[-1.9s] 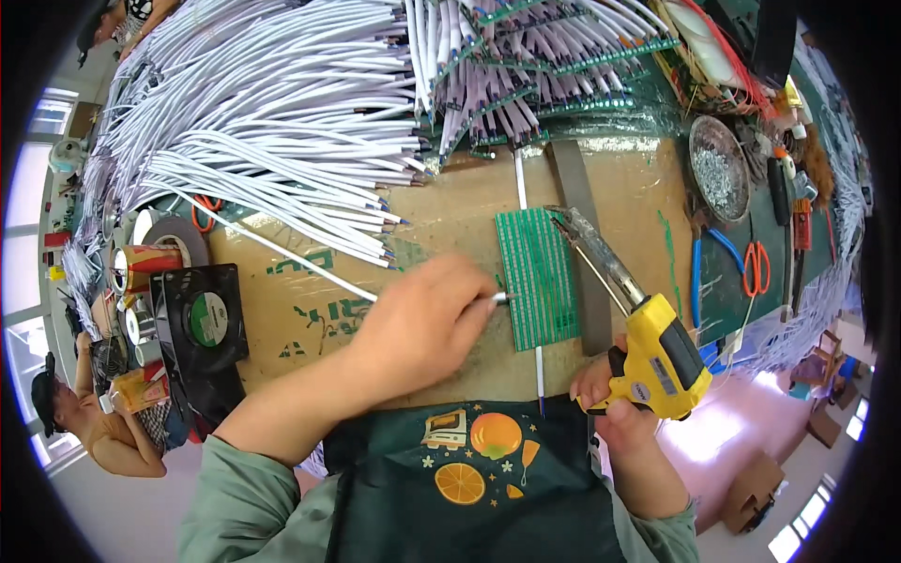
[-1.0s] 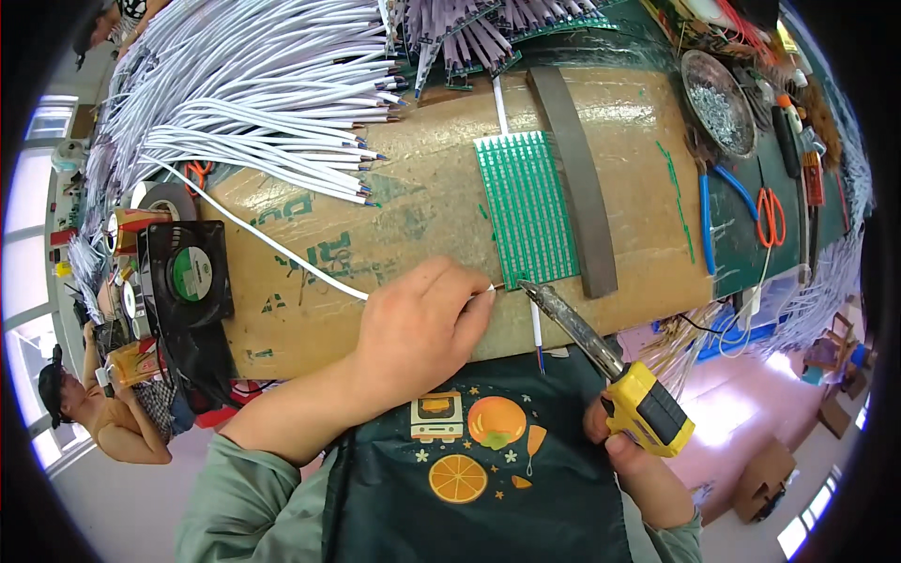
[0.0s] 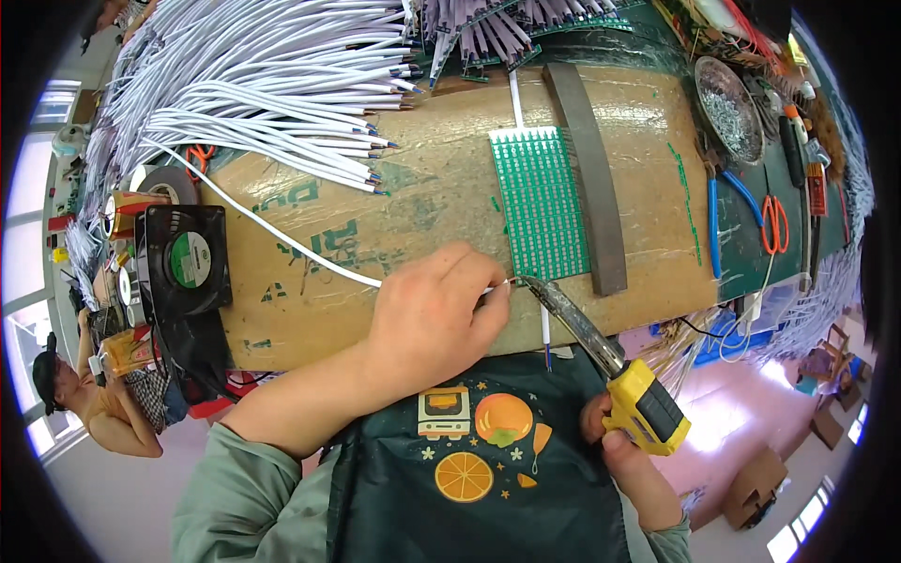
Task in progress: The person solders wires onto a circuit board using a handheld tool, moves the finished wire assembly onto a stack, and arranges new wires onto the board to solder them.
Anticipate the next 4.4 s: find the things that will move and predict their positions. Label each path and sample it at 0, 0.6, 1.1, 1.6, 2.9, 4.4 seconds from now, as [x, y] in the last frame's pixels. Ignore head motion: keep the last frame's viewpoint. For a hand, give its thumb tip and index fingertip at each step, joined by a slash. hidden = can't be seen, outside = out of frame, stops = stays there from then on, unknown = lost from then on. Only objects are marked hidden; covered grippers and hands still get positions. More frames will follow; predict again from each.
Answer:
yellow soldering gun: [632, 387] [635, 382] [638, 400] [648, 402] [630, 403] [628, 385]
white wire: [294, 245] [291, 246] [286, 249] [246, 247] [274, 245] [274, 245]
left hand: [497, 289]/[489, 285] [499, 290]/[490, 286] [501, 289]/[492, 285] [484, 281]/[477, 268] [480, 274]/[484, 266] [486, 280]/[490, 272]
right hand: [606, 443]/[593, 421] [606, 438]/[599, 406] [603, 450]/[606, 420] [595, 458]/[605, 421] [580, 448]/[587, 436] [587, 441]/[582, 423]

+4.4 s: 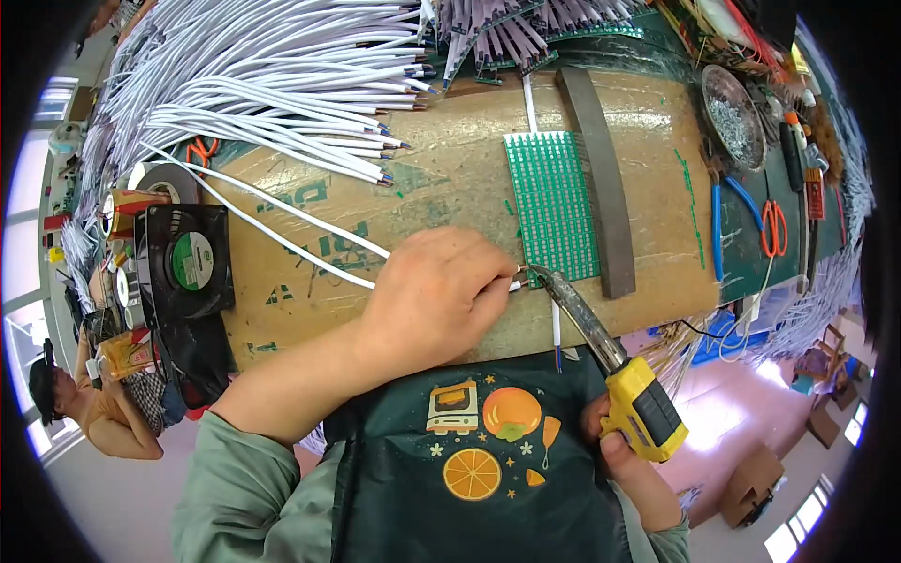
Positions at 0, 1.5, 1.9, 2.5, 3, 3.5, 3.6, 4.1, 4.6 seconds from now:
yellow soldering gun: [632, 384] [655, 380] [650, 378] [640, 382] [635, 378] stops
white wire: hidden hidden [226, 145] [304, 199] [312, 196] [320, 193] stops
left hand: [498, 282]/[503, 275] [452, 236]/[448, 221] [347, 178]/[346, 167] [487, 263]/[486, 250] [489, 258]/[484, 250] [503, 260]/[492, 254] stops
right hand: [593, 440]/[587, 422] [613, 442]/[617, 379] [616, 439]/[620, 373] [595, 435]/[597, 417] [590, 429]/[593, 422] [590, 427]/[590, 419] [589, 427]/[591, 416] stops

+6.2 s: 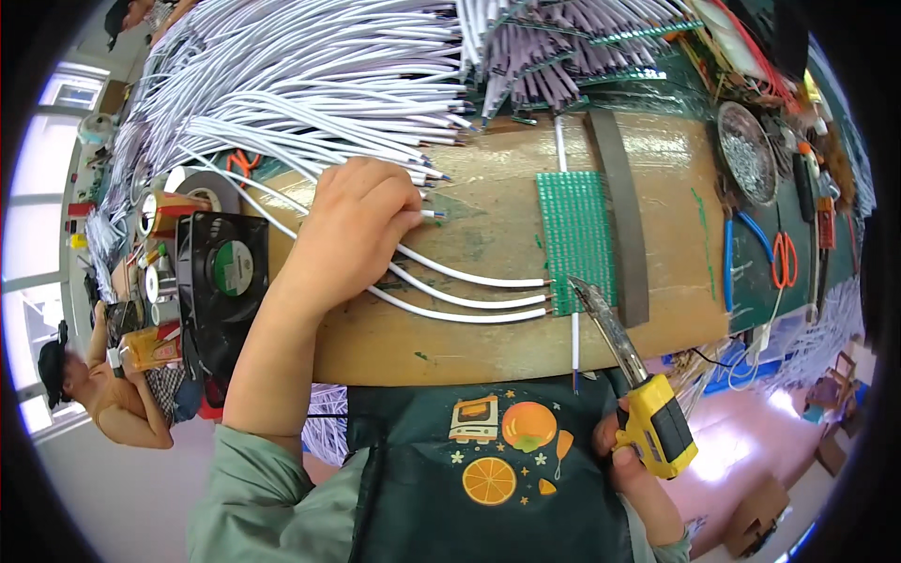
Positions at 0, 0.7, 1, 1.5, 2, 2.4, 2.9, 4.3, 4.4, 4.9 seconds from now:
white wire: [310, 172] [370, 217] [372, 215] [372, 217] [375, 219] [373, 220] [375, 220] [373, 217] [373, 216] [358, 209]
left hand: [414, 217]/[413, 204] [532, 273]/[523, 267] [529, 270]/[521, 263] [529, 270]/[519, 263] [533, 272]/[522, 266] [533, 273]/[523, 267] [534, 275]/[525, 269] [537, 275]/[527, 267] [538, 275]/[527, 267] [544, 279]/[537, 268]
right hand: [611, 460]/[615, 408] [604, 449]/[605, 441] [605, 449]/[606, 440] [602, 446]/[605, 441] [600, 447]/[604, 436] [594, 442]/[597, 435] [602, 441]/[600, 419] [599, 440]/[602, 427] [601, 445]/[602, 431] [618, 450]/[624, 387]

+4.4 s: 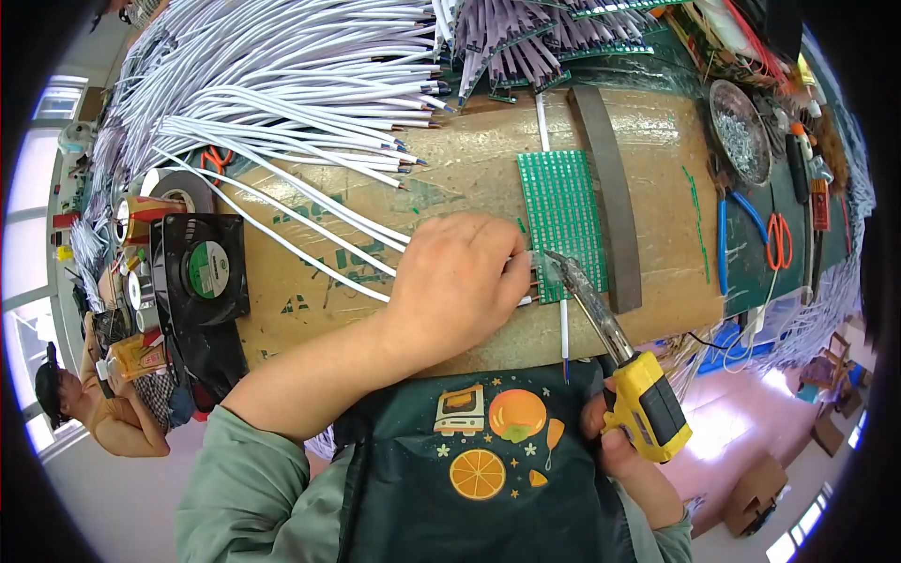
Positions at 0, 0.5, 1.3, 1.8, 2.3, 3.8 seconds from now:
yellow soldering gun: [638, 380] [648, 379] [643, 377] [640, 377] [634, 370] [632, 362]
white wire: hidden hidden [306, 179] [341, 191] [346, 195] [351, 199]
left hand: [519, 260]/[507, 253] [526, 264]/[518, 254] [483, 238]/[477, 225] [513, 245]/[507, 235] [510, 246]/[503, 237] [515, 250]/[510, 243]
right hand: [594, 433]/[595, 418] [613, 439]/[615, 372] [600, 443]/[607, 374] [599, 444]/[603, 374] [593, 421]/[593, 416] [584, 419]/[586, 419]

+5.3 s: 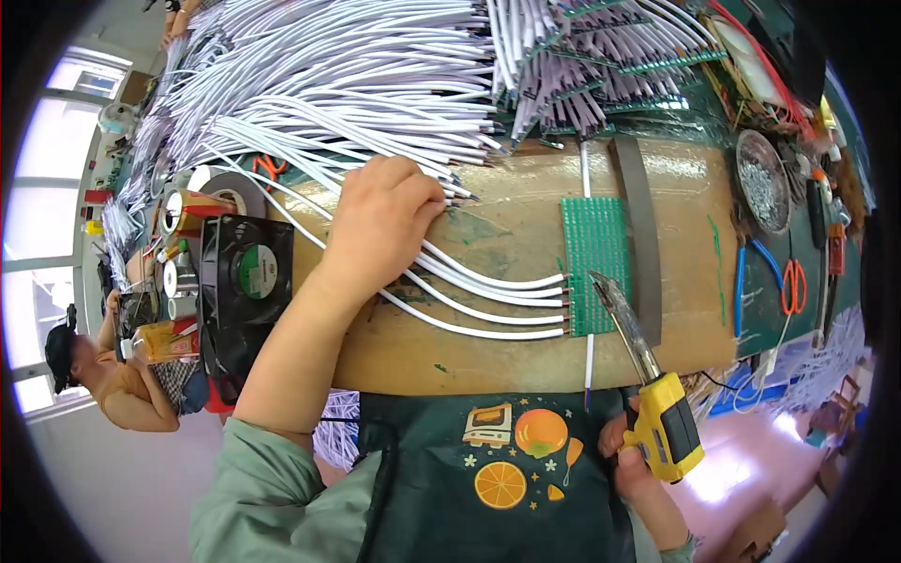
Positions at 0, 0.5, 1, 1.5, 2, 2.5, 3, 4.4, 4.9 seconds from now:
yellow soldering gun: [662, 401] [656, 404] [650, 405] [647, 393] [648, 387] [649, 384] [659, 392] stops
white wire: [338, 165] [395, 214] stops
left hand: [434, 206]/[431, 200] [548, 274]/[547, 263] [545, 265]/[537, 259] [548, 267]/[540, 261] [550, 269]/[542, 263] [552, 269]/[544, 262] [551, 266]/[543, 262] [541, 251]/[536, 244] [545, 252]/[541, 246]
right hand: [616, 459]/[627, 393] [609, 446]/[606, 440] [603, 449]/[605, 448] [594, 442]/[595, 440] [596, 437]/[598, 438] [603, 436]/[602, 427] [608, 446]/[605, 430] [614, 455]/[630, 382] [605, 446]/[610, 421]

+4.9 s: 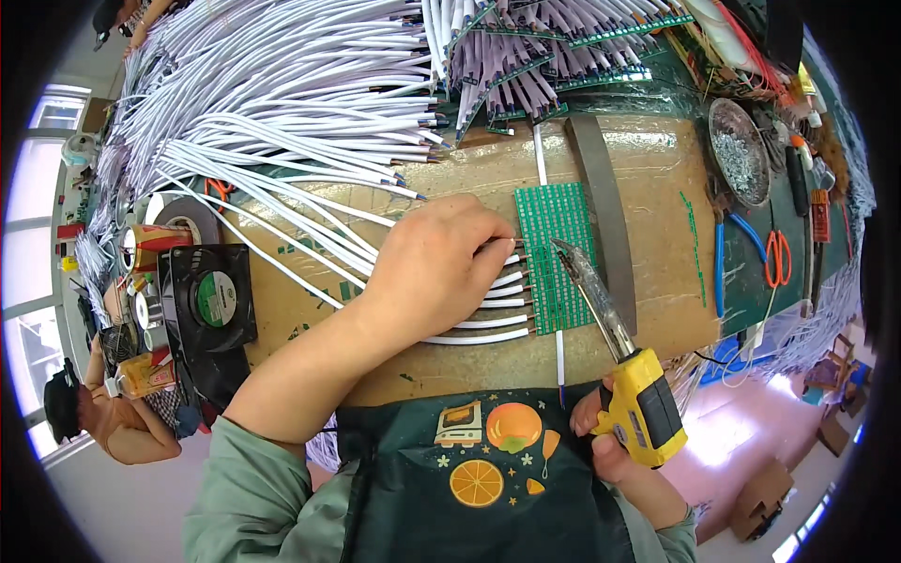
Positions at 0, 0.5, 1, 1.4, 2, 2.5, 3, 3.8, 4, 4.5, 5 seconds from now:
yellow soldering gun: [641, 380] [630, 375] [632, 366] [632, 364] [631, 363] [650, 375] [647, 367] [626, 370] [585, 367] [568, 358] [622, 368]
white wire: [343, 208] [348, 210] [349, 213] [350, 214] [350, 215] [350, 213] [394, 238] [394, 238] [394, 238] [394, 238] hidden
white wire: [342, 179] [342, 179] [342, 179] [342, 179] [342, 179] [342, 179] [299, 166] [286, 159] [270, 175] [285, 195] [320, 192]
left hand: [503, 246]/[499, 240] [507, 247]/[501, 243] [506, 249]/[501, 245] [507, 250]/[499, 247] [508, 251]/[499, 247] [514, 250]/[509, 244] [388, 193]/[382, 187] [374, 194]/[367, 183] [358, 206]/[351, 194] [383, 222]/[385, 211] [474, 239]/[473, 227]
right hand: [587, 440]/[591, 414] [577, 428]/[582, 420] [589, 428]/[582, 425] [588, 425]/[580, 408] [584, 432]/[586, 385] [597, 452]/[610, 371] [600, 439]/[604, 399] [569, 433]/[577, 410] [554, 430]/[567, 378] [545, 422]/[560, 368] [568, 429]/[579, 406]

